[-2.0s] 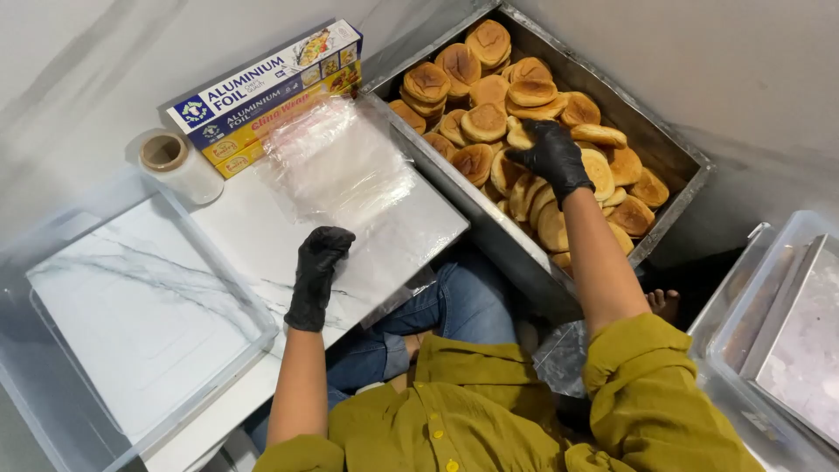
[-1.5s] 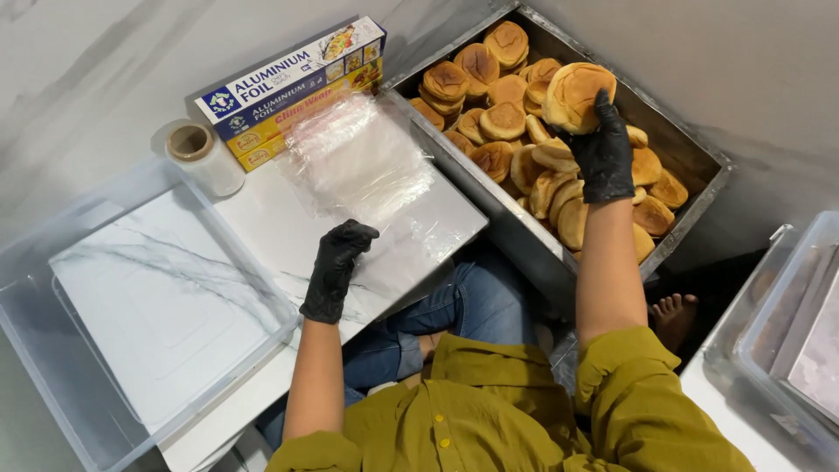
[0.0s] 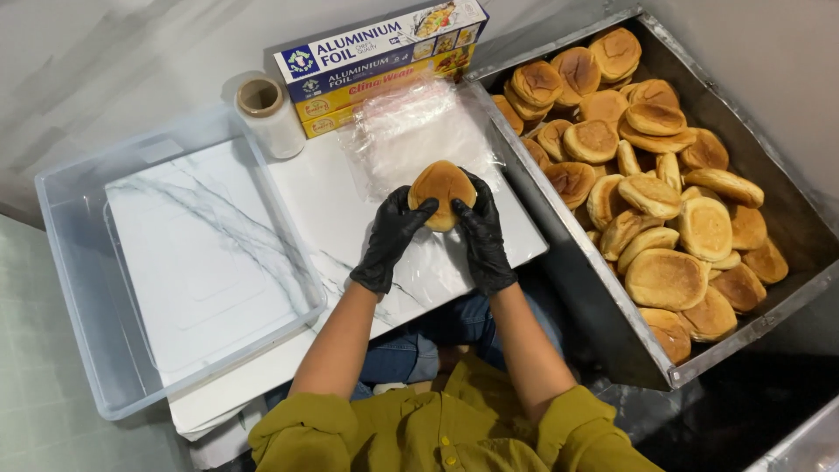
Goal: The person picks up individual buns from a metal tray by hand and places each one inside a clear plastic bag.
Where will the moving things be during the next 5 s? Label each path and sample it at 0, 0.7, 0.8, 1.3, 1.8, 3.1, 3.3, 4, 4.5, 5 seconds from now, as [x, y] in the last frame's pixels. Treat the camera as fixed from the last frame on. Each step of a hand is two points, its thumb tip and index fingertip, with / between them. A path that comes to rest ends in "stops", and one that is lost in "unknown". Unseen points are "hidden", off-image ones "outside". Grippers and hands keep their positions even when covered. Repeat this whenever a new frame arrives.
round golden bun: [442, 194] [433, 195] [432, 195] [429, 196] [429, 197] [430, 203] [428, 203] [426, 206] [517, 153] [459, 142]
left hand: [442, 203]/[428, 198] [438, 192]/[427, 195] [427, 186]/[419, 191] [429, 191]/[417, 188] [424, 190]/[415, 191] [419, 197]/[411, 195] [417, 196]/[410, 194] [408, 194]/[406, 196] [412, 211]/[400, 160] [410, 210]/[414, 201]
right hand: [451, 200]/[465, 171] [446, 196]/[458, 167] [452, 192]/[457, 166] [437, 200]/[450, 169] [430, 211]/[454, 167] [422, 198]/[459, 170] [419, 202]/[460, 171] [417, 215]/[438, 184] [509, 174]/[534, 147] [474, 150]/[478, 131]

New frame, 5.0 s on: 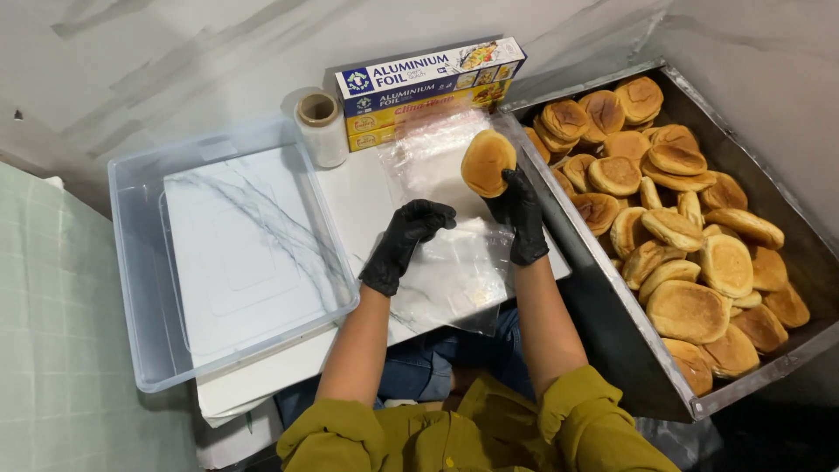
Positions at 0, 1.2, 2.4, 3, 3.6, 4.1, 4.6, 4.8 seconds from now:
round golden bun: [488, 164] [450, 214] [457, 202] [451, 218] [443, 214] [447, 210] stops
clear plastic bag: [461, 266] [449, 234] [452, 219] [449, 210] [441, 201] [443, 200] [440, 192] [441, 191]
left hand: [443, 219]/[447, 212] [424, 196]/[423, 195] [433, 208]/[441, 195] [435, 214]/[438, 201] [434, 198]/[431, 177] [422, 200]/[422, 186] [406, 191]/[417, 171] [400, 195]/[409, 178]
right hand: [502, 171]/[506, 155] [456, 209]/[452, 182] [464, 188]/[482, 180] [478, 178]/[486, 181] [504, 173]/[507, 163] [491, 178]/[495, 178] stops

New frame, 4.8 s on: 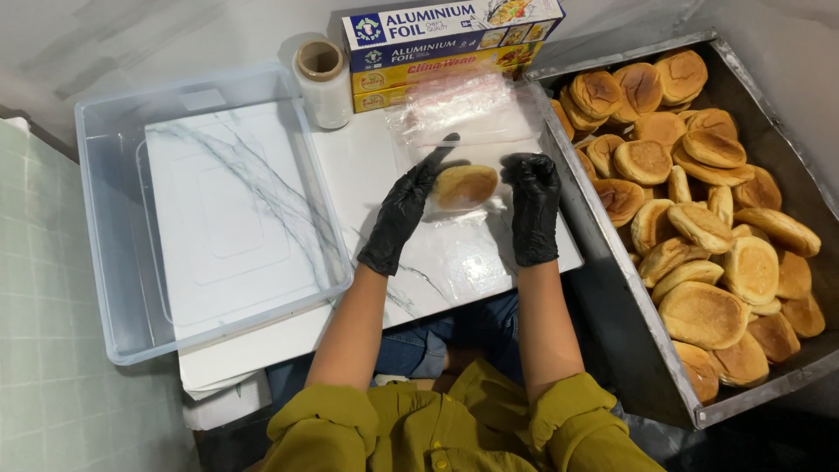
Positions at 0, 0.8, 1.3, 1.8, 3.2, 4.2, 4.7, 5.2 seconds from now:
round golden bun: [464, 186] [480, 181] [471, 188] [468, 195] [473, 195] [484, 196] stops
left hand: [416, 170]/[427, 152] [448, 197]/[453, 179] [468, 153]/[468, 160] [451, 167]/[457, 168] [459, 195]/[449, 158] [377, 253]/[335, 216] [362, 249]/[368, 215] [442, 232]/[426, 207]
right hand: [521, 161]/[524, 163] [493, 172]/[501, 163] [507, 158]/[488, 151] [513, 164]/[488, 153] [493, 182]/[490, 158] [530, 159]/[511, 157] [532, 151]/[508, 150] [512, 152]/[496, 149]

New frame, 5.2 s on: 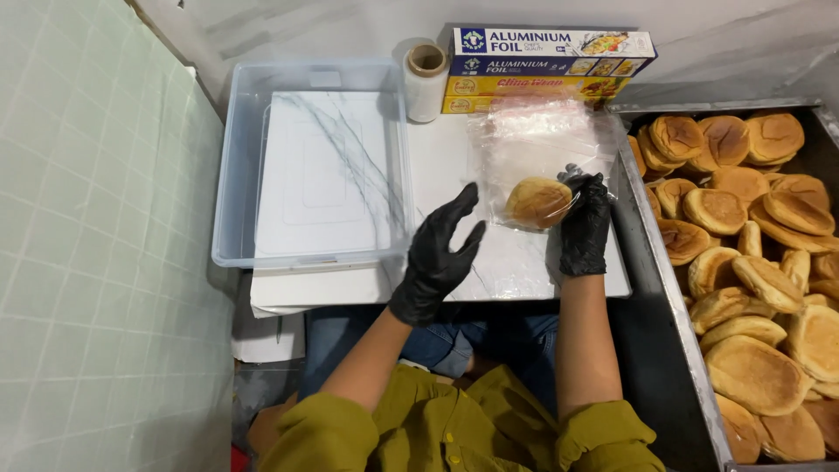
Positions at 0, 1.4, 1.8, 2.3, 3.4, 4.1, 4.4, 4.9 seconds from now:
round golden bun: [539, 203] [523, 213] [525, 239] [517, 248] [521, 249] [531, 246] [534, 235] [551, 237]
clear plastic bag: [539, 190] [531, 211] [526, 240] [518, 250] [523, 255] [531, 248] [532, 240] [545, 241]
left hand: [490, 222]/[480, 194] [500, 197]/[498, 187] [487, 237]/[487, 230] [484, 244]/[483, 245] [509, 264]/[526, 245] [527, 251]/[519, 237] [519, 233]/[510, 222] [477, 214]/[487, 196]
right hand: [570, 167]/[556, 164] [583, 197]/[580, 197] [569, 249]/[570, 245] [563, 264]/[564, 264] [566, 256]/[579, 235] [550, 240]/[557, 229] [557, 233]/[560, 226] [574, 242]/[574, 237]

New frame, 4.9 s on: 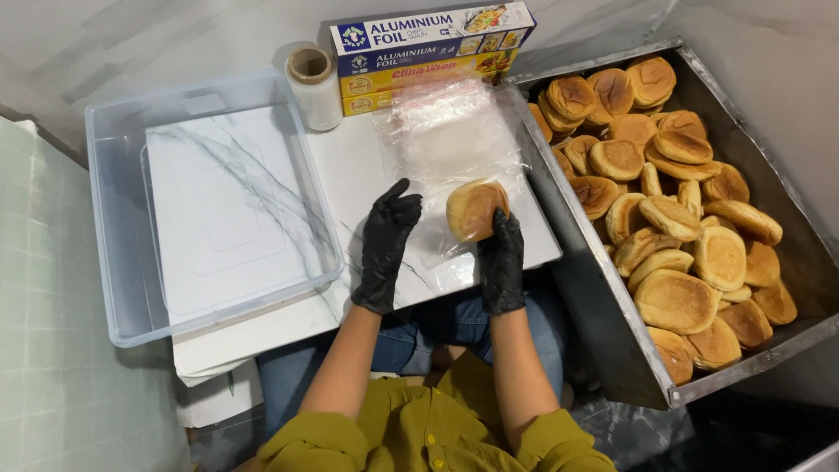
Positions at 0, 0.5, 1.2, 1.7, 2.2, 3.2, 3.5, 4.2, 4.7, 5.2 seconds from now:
round golden bun: [476, 210] [469, 210] [461, 194] [436, 200] [429, 200] [428, 208] [428, 208] [432, 211] [439, 208] [442, 209]
clear plastic bag: [472, 215] [464, 215] [458, 199] [436, 204] [431, 206] [433, 210] stops
left hand: [399, 204]/[406, 183] [426, 227]/[431, 220] [454, 254]/[441, 203] [412, 204]/[411, 189] [417, 214]/[408, 189] [417, 222]/[408, 198] [417, 221]/[409, 198] [421, 224]/[414, 199] [406, 205]/[405, 183] [381, 201]/[389, 186]
right hand: [498, 210]/[497, 205] [489, 211]/[495, 203] [481, 201]/[482, 196] [475, 215]/[472, 206] [484, 214]/[488, 212] [475, 203]/[478, 195] [478, 210]/[480, 208] [462, 215]/[461, 198] [457, 213]/[467, 213] [462, 211]/[472, 211]

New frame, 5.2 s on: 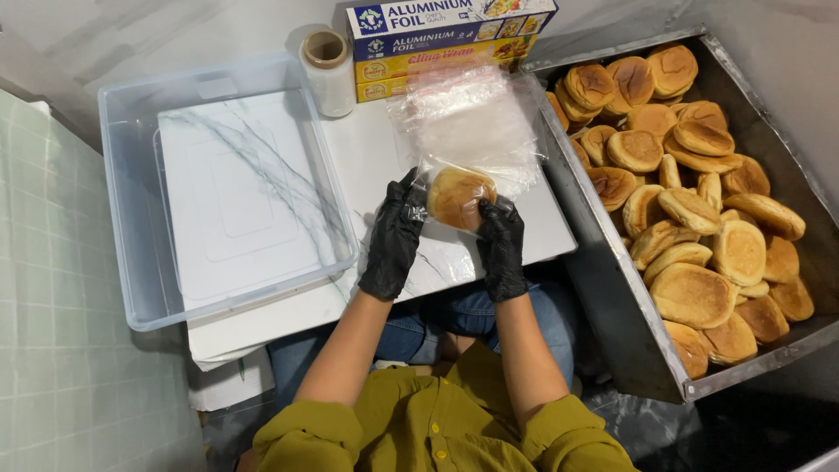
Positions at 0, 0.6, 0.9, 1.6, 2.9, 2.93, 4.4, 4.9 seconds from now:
round golden bun: [460, 198] [457, 202] [461, 200] [470, 194] [461, 210] [461, 210] [258, 80] [248, 65]
clear plastic bag: [455, 199] [453, 205] [456, 203] [465, 198] [463, 212] [463, 212] [258, 82] [248, 66]
left hand: [398, 188]/[406, 173] [418, 193]/[407, 190] [405, 190]/[398, 190] [422, 198]/[424, 198] [459, 219]/[469, 171] [459, 219]/[469, 172] [258, 85]/[247, 38] [232, 23]/[229, 36]

